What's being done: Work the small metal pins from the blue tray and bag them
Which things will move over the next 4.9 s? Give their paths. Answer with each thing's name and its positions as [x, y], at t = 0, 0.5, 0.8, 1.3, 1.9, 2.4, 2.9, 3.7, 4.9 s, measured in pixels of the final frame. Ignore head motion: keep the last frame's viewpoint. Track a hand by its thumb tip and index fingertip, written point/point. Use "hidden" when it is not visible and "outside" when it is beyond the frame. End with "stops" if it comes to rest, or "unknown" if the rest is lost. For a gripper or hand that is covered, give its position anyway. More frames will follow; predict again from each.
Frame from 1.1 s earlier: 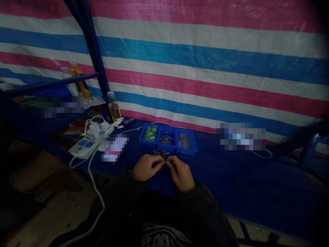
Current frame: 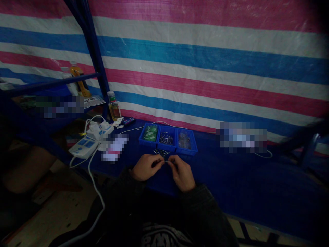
right hand: [170, 163]/[168, 162] [171, 161]/[170, 167] [170, 162]/[168, 162] [171, 162]/[168, 160] [172, 161]/[170, 163] [172, 161]/[171, 164] [172, 160]/[171, 165] [170, 161]/[172, 168] [169, 164]/[166, 167]

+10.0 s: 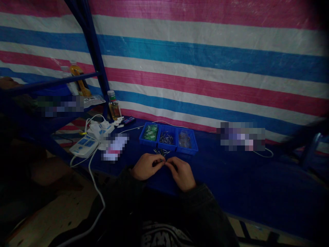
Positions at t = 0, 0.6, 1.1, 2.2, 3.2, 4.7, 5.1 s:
left hand: [164, 164]/[166, 165] [164, 164]/[165, 164] [164, 164]/[165, 164] [164, 162]/[165, 165] [165, 164]/[165, 166] [160, 157]/[162, 157] [160, 157]/[162, 157]

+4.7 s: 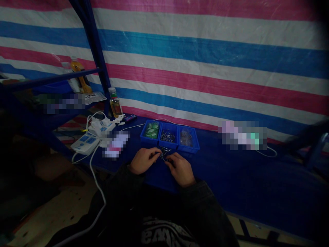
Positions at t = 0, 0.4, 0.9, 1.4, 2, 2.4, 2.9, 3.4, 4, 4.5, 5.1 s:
left hand: [161, 155]/[163, 155] [160, 155]/[163, 155] [161, 155]/[163, 155] [161, 155]/[163, 155] [164, 162]/[164, 164] [164, 162]/[164, 164] [164, 160]/[164, 162] [162, 157]/[163, 160] [163, 163]/[163, 165] [164, 162]/[164, 164] [163, 159]/[163, 161]
right hand: [168, 162]/[166, 160] [173, 161]/[171, 158] [177, 160]/[173, 158] [177, 160]/[173, 161] [168, 161]/[165, 163] [168, 161]/[165, 163] [169, 159]/[167, 162] [173, 157]/[170, 159] [168, 161]/[165, 164] [168, 160]/[166, 164] [172, 159]/[170, 160]

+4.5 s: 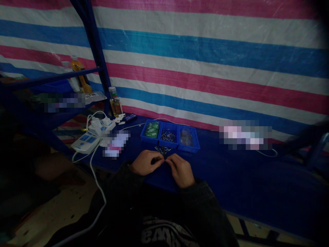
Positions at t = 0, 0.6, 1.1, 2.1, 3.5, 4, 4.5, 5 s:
small metal pin: [165, 160] [166, 158] [164, 160] [167, 157] [166, 159] [166, 157] [175, 143] hidden
left hand: [164, 161]/[164, 164] [163, 158]/[163, 161] [163, 162]/[163, 164] [163, 158]/[164, 161] [164, 160]/[163, 162] [162, 157]/[162, 160] [156, 149]/[157, 151] [160, 153]/[160, 155]
right hand: [168, 160]/[166, 164] [172, 158]/[170, 160] [168, 160]/[165, 164] [173, 157]/[170, 160] [169, 158]/[167, 163] [172, 158]/[171, 160] [179, 142]/[180, 139] [166, 159]/[166, 161]

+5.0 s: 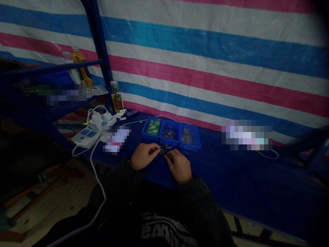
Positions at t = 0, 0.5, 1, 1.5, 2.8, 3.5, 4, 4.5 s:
left hand: [160, 150]/[161, 152] [162, 152]/[163, 152] [165, 157]/[165, 159] stops
right hand: [167, 157]/[167, 158] [175, 152]/[173, 153] [170, 156]/[167, 157] [169, 155]/[166, 157] [169, 157]/[166, 155] [169, 157]/[165, 158] stops

